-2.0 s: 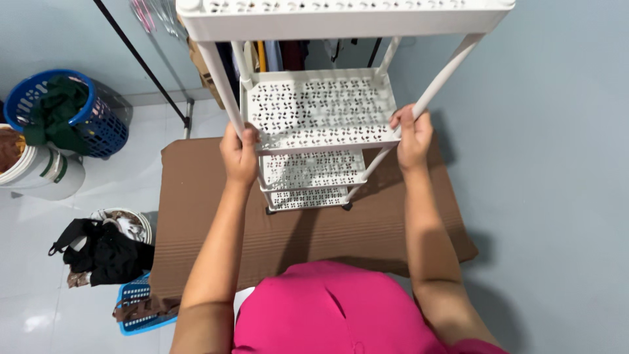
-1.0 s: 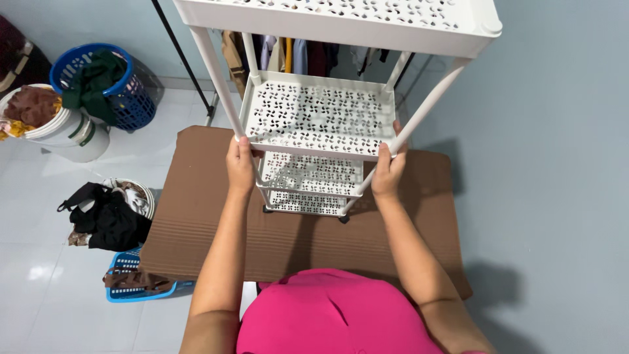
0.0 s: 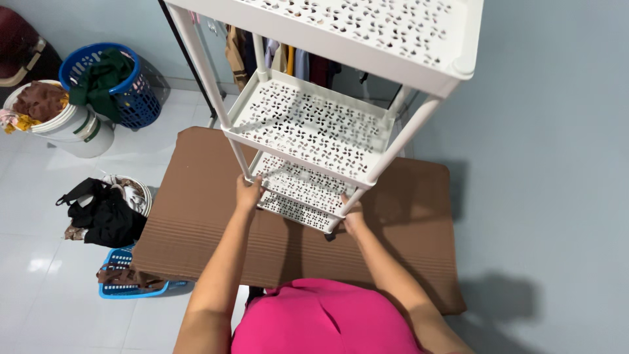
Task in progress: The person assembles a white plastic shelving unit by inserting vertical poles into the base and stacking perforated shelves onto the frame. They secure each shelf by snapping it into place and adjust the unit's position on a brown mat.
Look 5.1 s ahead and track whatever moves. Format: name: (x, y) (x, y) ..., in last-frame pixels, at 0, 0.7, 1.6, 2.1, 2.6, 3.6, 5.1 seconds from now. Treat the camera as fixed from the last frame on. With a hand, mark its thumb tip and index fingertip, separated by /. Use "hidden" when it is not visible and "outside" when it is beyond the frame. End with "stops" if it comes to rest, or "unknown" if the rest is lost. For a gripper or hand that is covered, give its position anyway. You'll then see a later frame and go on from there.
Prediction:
white plastic shelving unit: (307, 138) (308, 132) (310, 133) (273, 123) (243, 129) (252, 134) (233, 136)
left hand: (262, 173)/(250, 169) (268, 156)/(254, 146) (298, 167)/(324, 163) (237, 140)/(246, 138) (184, 134)/(200, 135) (174, 126)/(207, 136) (171, 155)/(186, 153)
right hand: (341, 189)/(335, 187) (331, 195)/(335, 190) (370, 161)/(368, 152) (314, 175)/(320, 174) (311, 162)/(305, 150) (298, 127)/(290, 119) (318, 97)/(314, 89)

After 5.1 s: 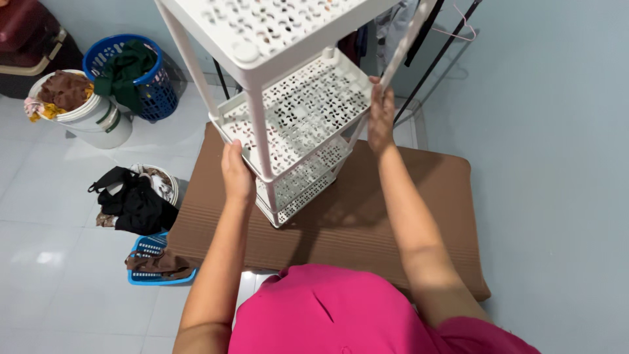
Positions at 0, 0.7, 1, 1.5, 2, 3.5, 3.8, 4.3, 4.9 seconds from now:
white plastic shelving unit: (293, 123) (378, 126) (391, 130) (388, 133) (393, 126) (400, 128) (401, 129) (399, 131) (405, 135)
left hand: (234, 139)/(246, 138) (315, 92)/(330, 96) (327, 99)/(336, 102) (322, 98)/(328, 100) (307, 114)/(331, 104) (336, 138)/(338, 128) (340, 139)/(341, 131) (337, 142)/(340, 132) (346, 133)/(344, 129)
right hand: (379, 87)/(372, 79) (459, 140)/(459, 134) (466, 153)/(468, 144) (465, 158)/(467, 149) (505, 143)/(472, 123) (420, 103)/(448, 93) (367, 107)/(396, 87) (364, 135)/(354, 125) (433, 159)/(432, 162)

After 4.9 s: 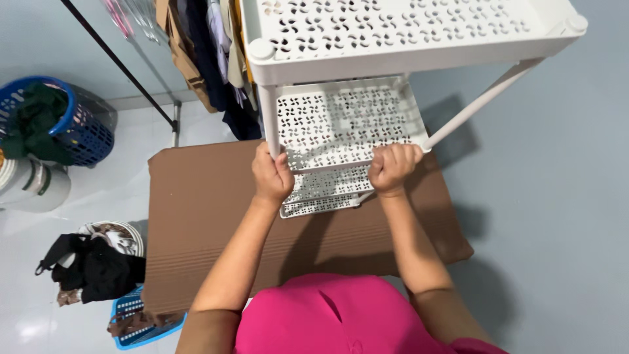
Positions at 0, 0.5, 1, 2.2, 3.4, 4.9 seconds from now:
white plastic shelving unit: (342, 136) (341, 138) (326, 136) (326, 133) (314, 138) (327, 140)
left hand: (283, 152)/(281, 147) (275, 156)/(269, 150) (268, 190)/(250, 176) (275, 201)/(262, 189) (265, 202)/(260, 201) (273, 193)/(269, 183)
right hand: (376, 151)/(377, 153) (375, 167)/(378, 167) (322, 199)/(325, 177) (361, 215)/(363, 209) (366, 184)/(357, 179) (410, 168)/(401, 153)

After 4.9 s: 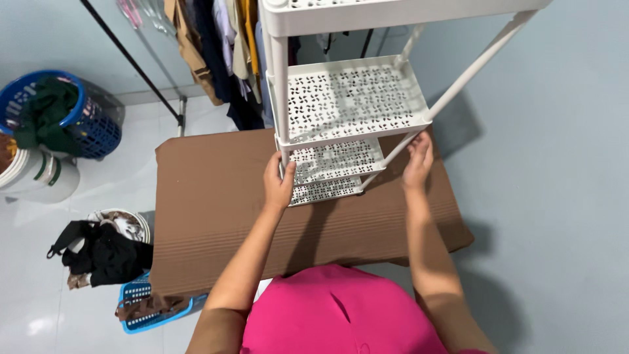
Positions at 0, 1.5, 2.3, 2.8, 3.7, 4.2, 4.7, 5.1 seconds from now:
white plastic shelving unit: (346, 113) (352, 107) (344, 102) (342, 107) (335, 100) (338, 107) (371, 111) (386, 98)
left hand: (293, 162)/(287, 154) (296, 147)/(296, 139) (268, 130)/(254, 118) (251, 93)/(262, 102) (246, 87)/(259, 101) (249, 126)/(257, 106) (305, 120)/(301, 106) (341, 110)/(327, 100)
right hand: (427, 143)/(417, 130) (432, 130)/(410, 132) (456, 109)/(446, 97) (461, 76)/(437, 87) (444, 64)/(425, 77) (412, 105)/(416, 95) (452, 100)/(452, 91) (473, 90)/(463, 86)

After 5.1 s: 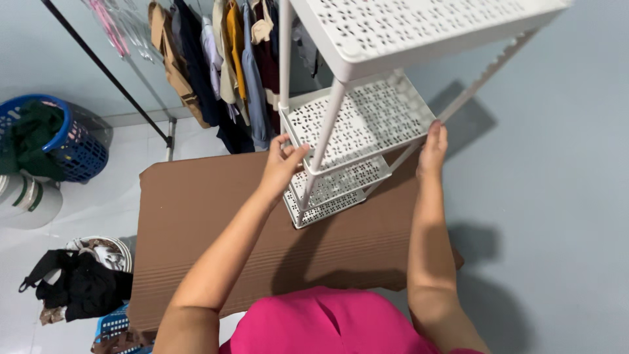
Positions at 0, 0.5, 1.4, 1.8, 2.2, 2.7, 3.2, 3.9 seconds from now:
white plastic shelving unit: (352, 133) (345, 121) (346, 128) (336, 120) (340, 124) (422, 112) (483, 101) (489, 103)
left hand: (304, 146)/(293, 135) (281, 95)/(282, 91) (288, 107)/(290, 111) (273, 92)/(279, 99) (287, 104)/(292, 108) (397, 121)/(389, 113) (496, 139)/(470, 119) (486, 139)/(482, 130)
right hand: (436, 125)/(430, 120) (372, 142)/(391, 130) (377, 151)/(388, 141) (350, 148)/(363, 138) (343, 143)/(361, 127) (465, 127)/(463, 101) (541, 116)/(525, 94) (558, 135)/(541, 123)

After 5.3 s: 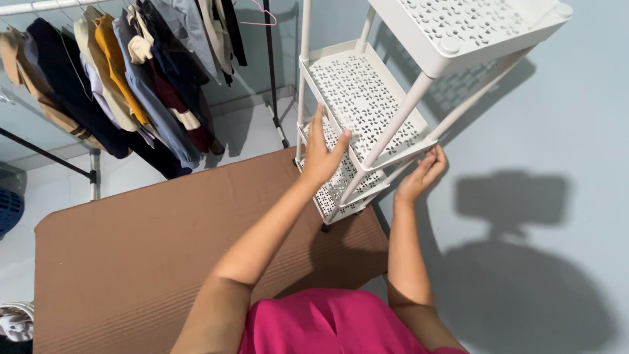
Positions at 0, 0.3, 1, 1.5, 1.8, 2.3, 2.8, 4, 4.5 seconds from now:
white plastic shelving unit: (362, 116) (362, 110) (345, 115) (338, 109) (343, 109) (338, 114) stops
left hand: (349, 133)/(319, 105) (338, 106)/(313, 89) (333, 121)/(311, 110) (271, 101)/(254, 100) (272, 85)/(277, 94) (271, 108)/(271, 111) (256, 123)/(229, 106) (174, 321)/(147, 271) (209, 264)/(181, 226)
right hand: (433, 157)/(436, 145) (436, 140)/(438, 128) (426, 119)/(421, 106) (420, 106)/(414, 97) (409, 152)/(391, 143) (414, 147)/(390, 147) (417, 153)/(422, 148) (223, 274)/(239, 242) (254, 241)/(272, 210)

